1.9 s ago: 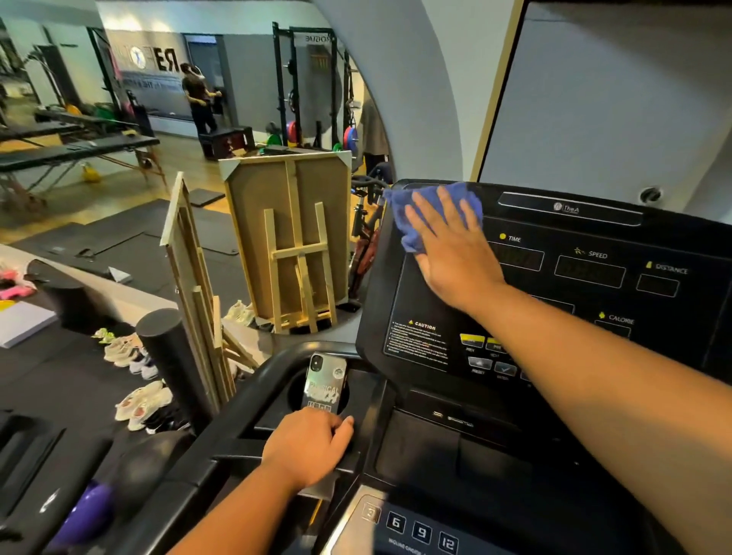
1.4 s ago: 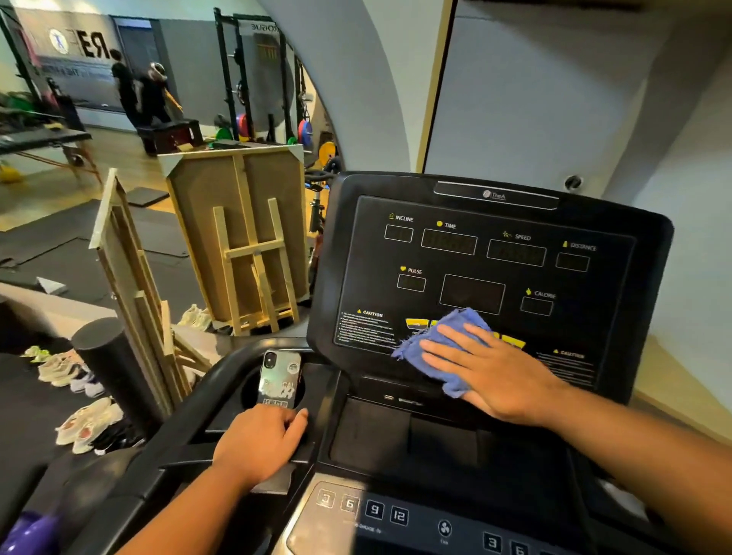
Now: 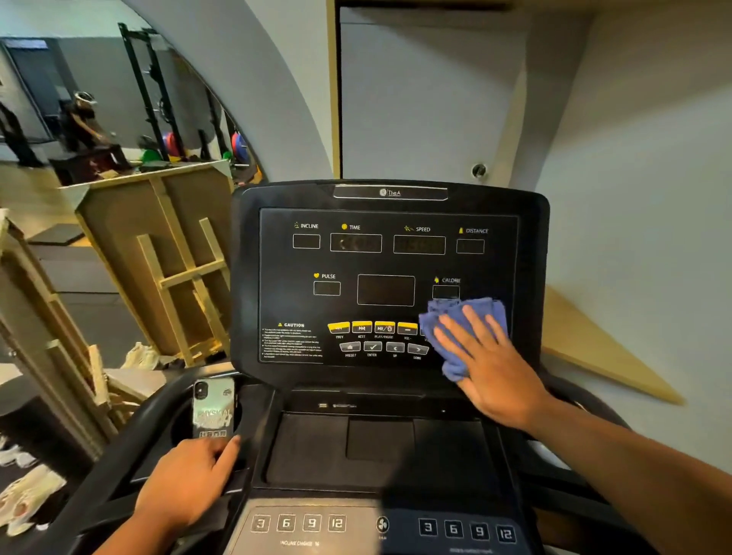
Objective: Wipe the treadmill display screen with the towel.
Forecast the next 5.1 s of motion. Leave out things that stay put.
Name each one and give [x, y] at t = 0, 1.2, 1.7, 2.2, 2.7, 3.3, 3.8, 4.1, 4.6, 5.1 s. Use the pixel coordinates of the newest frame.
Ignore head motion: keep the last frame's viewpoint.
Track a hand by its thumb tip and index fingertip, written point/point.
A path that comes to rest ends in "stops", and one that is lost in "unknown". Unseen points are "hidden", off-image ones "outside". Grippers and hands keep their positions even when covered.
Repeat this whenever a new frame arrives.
blue towel: [463, 332] [393, 286] [349, 265] [284, 240] [265, 226] [385, 363] [334, 364] [450, 301] [422, 257] [458, 370]
left hand: [237, 432]/[220, 471] [242, 431]/[243, 449] [241, 430]/[237, 455] [239, 429]/[227, 457] [237, 432]/[215, 468] [237, 433]/[217, 478] [236, 433]/[218, 479] [238, 433]/[226, 475] [237, 433]/[221, 478] [238, 433]/[217, 480]
right hand: [453, 367]/[440, 322] [389, 319]/[380, 273] [338, 303]/[329, 259] [265, 280]/[262, 231] [249, 271]/[238, 224] [388, 402]/[364, 371] [339, 399]/[321, 364] [440, 337]/[430, 295] [405, 294]/[401, 253] [463, 402]/[439, 371]

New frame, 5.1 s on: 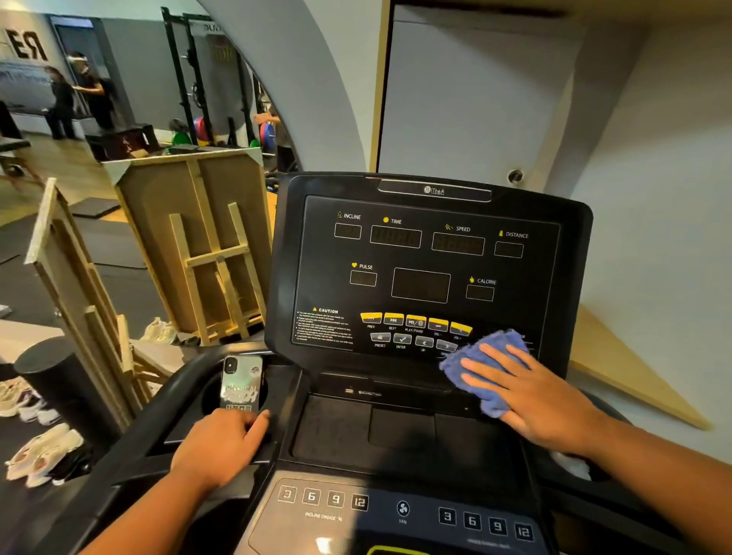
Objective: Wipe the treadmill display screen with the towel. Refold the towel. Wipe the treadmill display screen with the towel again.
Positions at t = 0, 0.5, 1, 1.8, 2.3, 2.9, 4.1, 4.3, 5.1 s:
blue towel: [485, 370] [507, 470] outside [369, 548] [373, 507] [375, 509] [419, 481] [395, 518] [477, 225]
left hand: [268, 408]/[246, 449] [269, 395]/[273, 412] [367, 485]/[377, 451] [304, 504]/[329, 470] [315, 485]/[337, 470] [338, 478]/[322, 418] [399, 391]/[399, 409] [370, 419]/[373, 430] [259, 401]/[251, 414]
right hand: [487, 402]/[465, 369] [556, 460]/[532, 489] [436, 489]/[394, 486] [437, 507]/[429, 499] [417, 465]/[397, 483] [437, 494]/[463, 422] [503, 404]/[397, 402] [420, 491]/[384, 491] [425, 234]/[467, 201]

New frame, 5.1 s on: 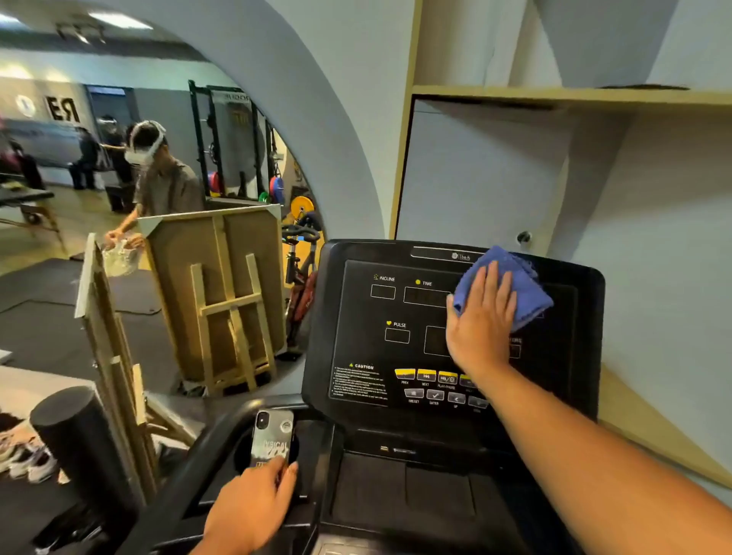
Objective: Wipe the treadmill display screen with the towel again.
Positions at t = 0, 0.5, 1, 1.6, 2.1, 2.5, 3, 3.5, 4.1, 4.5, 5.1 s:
blue towel: [502, 288] [472, 271] [389, 249] [362, 261] [340, 320] [412, 403] [391, 276] [375, 269] [443, 264] [415, 362] [479, 295]
left hand: [297, 459]/[287, 472] [297, 455]/[285, 467] [296, 454]/[285, 465] [293, 460]/[281, 466] [291, 462]/[278, 479] [290, 463]/[274, 487] [292, 462]/[281, 483] [292, 461]/[279, 487] [292, 462]/[284, 484] stops
right hand: [455, 296]/[491, 267] [424, 292]/[452, 255] [350, 279]/[363, 237] [328, 302]/[333, 258] [323, 361]/[313, 321] [422, 449]/[393, 413] [367, 316]/[362, 280] [363, 310]/[350, 275] [422, 299]/[418, 256] [430, 396]/[398, 363] [465, 331]/[454, 290]

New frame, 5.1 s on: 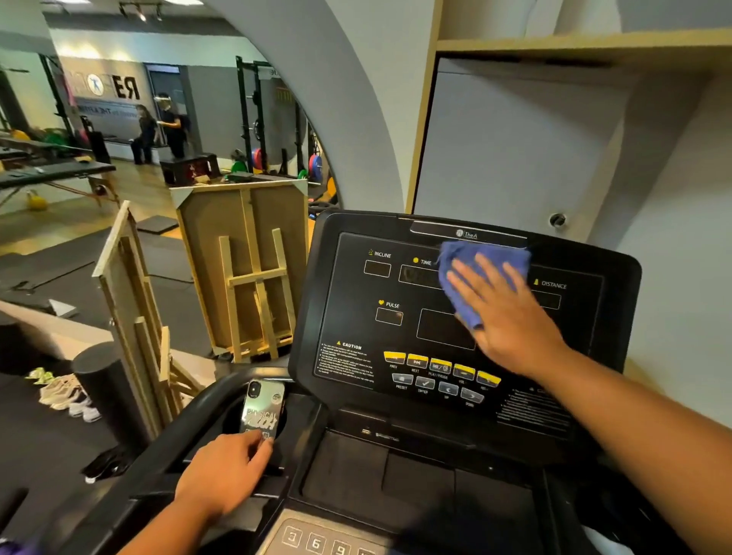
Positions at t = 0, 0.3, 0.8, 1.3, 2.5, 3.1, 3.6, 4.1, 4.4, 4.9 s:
blue towel: [483, 278] [447, 340] [495, 320] [539, 304] [401, 391] [347, 377] [433, 404] [437, 416] [351, 386] [487, 427]
left hand: [271, 434]/[265, 455] [272, 434]/[268, 455] [274, 433]/[276, 447] [280, 432]/[282, 441] [270, 437]/[270, 449] [269, 436]/[263, 452] [269, 435]/[264, 452] [271, 435]/[268, 449] [270, 436]/[263, 457] [270, 434]/[272, 437]
right hand: [463, 317]/[456, 270] [443, 384]/[425, 338] [473, 363]/[465, 313] [517, 339]/[516, 290] [409, 436]/[384, 402] [350, 425]/[333, 389] [443, 453]/[413, 410] [446, 457]/[417, 416] [352, 432]/[333, 394] [498, 464]/[470, 417]

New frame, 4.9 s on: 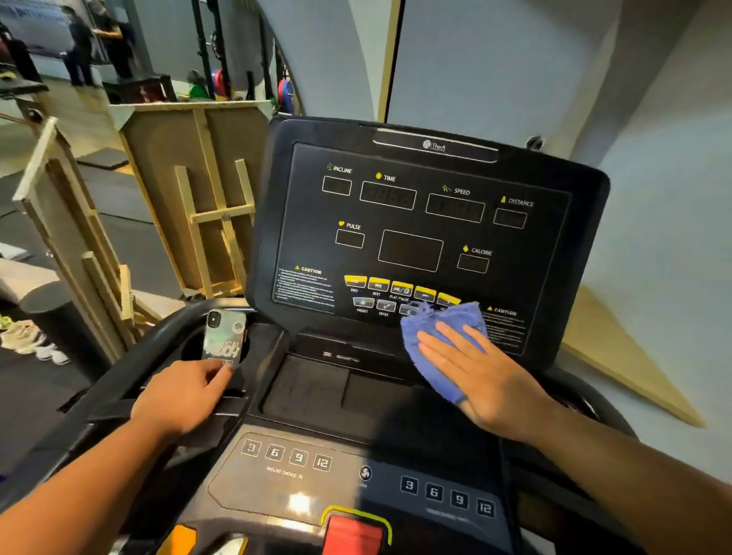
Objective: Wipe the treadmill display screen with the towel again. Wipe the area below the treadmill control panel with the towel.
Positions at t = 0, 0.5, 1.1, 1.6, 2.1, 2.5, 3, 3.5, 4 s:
blue towel: [444, 346] [504, 364] [494, 362] [413, 486] [387, 491] [264, 503] [258, 508] [326, 510] [403, 516]
left hand: [229, 360]/[233, 363] [230, 363]/[234, 363] [229, 364]/[232, 374] [219, 367]/[215, 395] [178, 451]/[196, 403] [152, 515]/[159, 530] [152, 507]/outside [148, 506]/[135, 548] [145, 505]/[139, 543]
right hand: [452, 378]/[428, 337] [499, 408]/[483, 359] [485, 395]/[474, 350] [358, 523]/[391, 462] [349, 526]/[375, 470] outside/[243, 505] outside/[235, 516] outside/[308, 511] outside/[388, 513]

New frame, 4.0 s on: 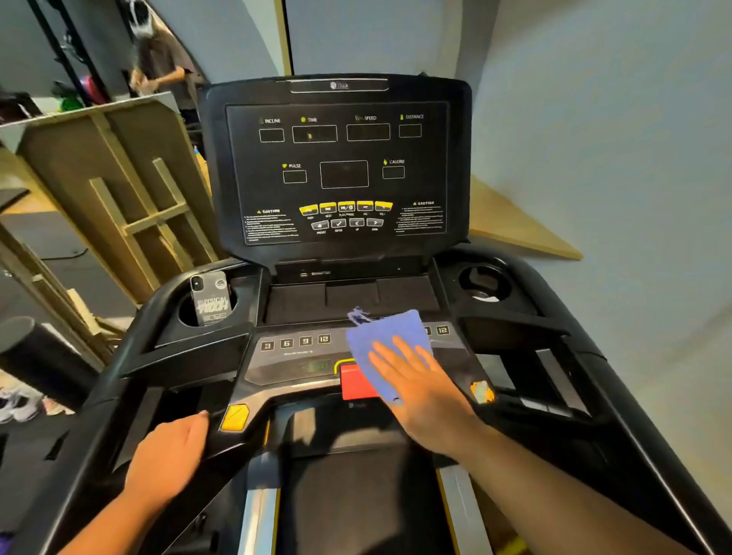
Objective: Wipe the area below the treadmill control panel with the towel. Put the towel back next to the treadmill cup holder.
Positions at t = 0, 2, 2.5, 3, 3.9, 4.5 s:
blue towel: [390, 352] [449, 352] [421, 359] [374, 371] [394, 380] [513, 389]
right hand: [393, 394]/[379, 353] [426, 380]/[427, 342] unknown

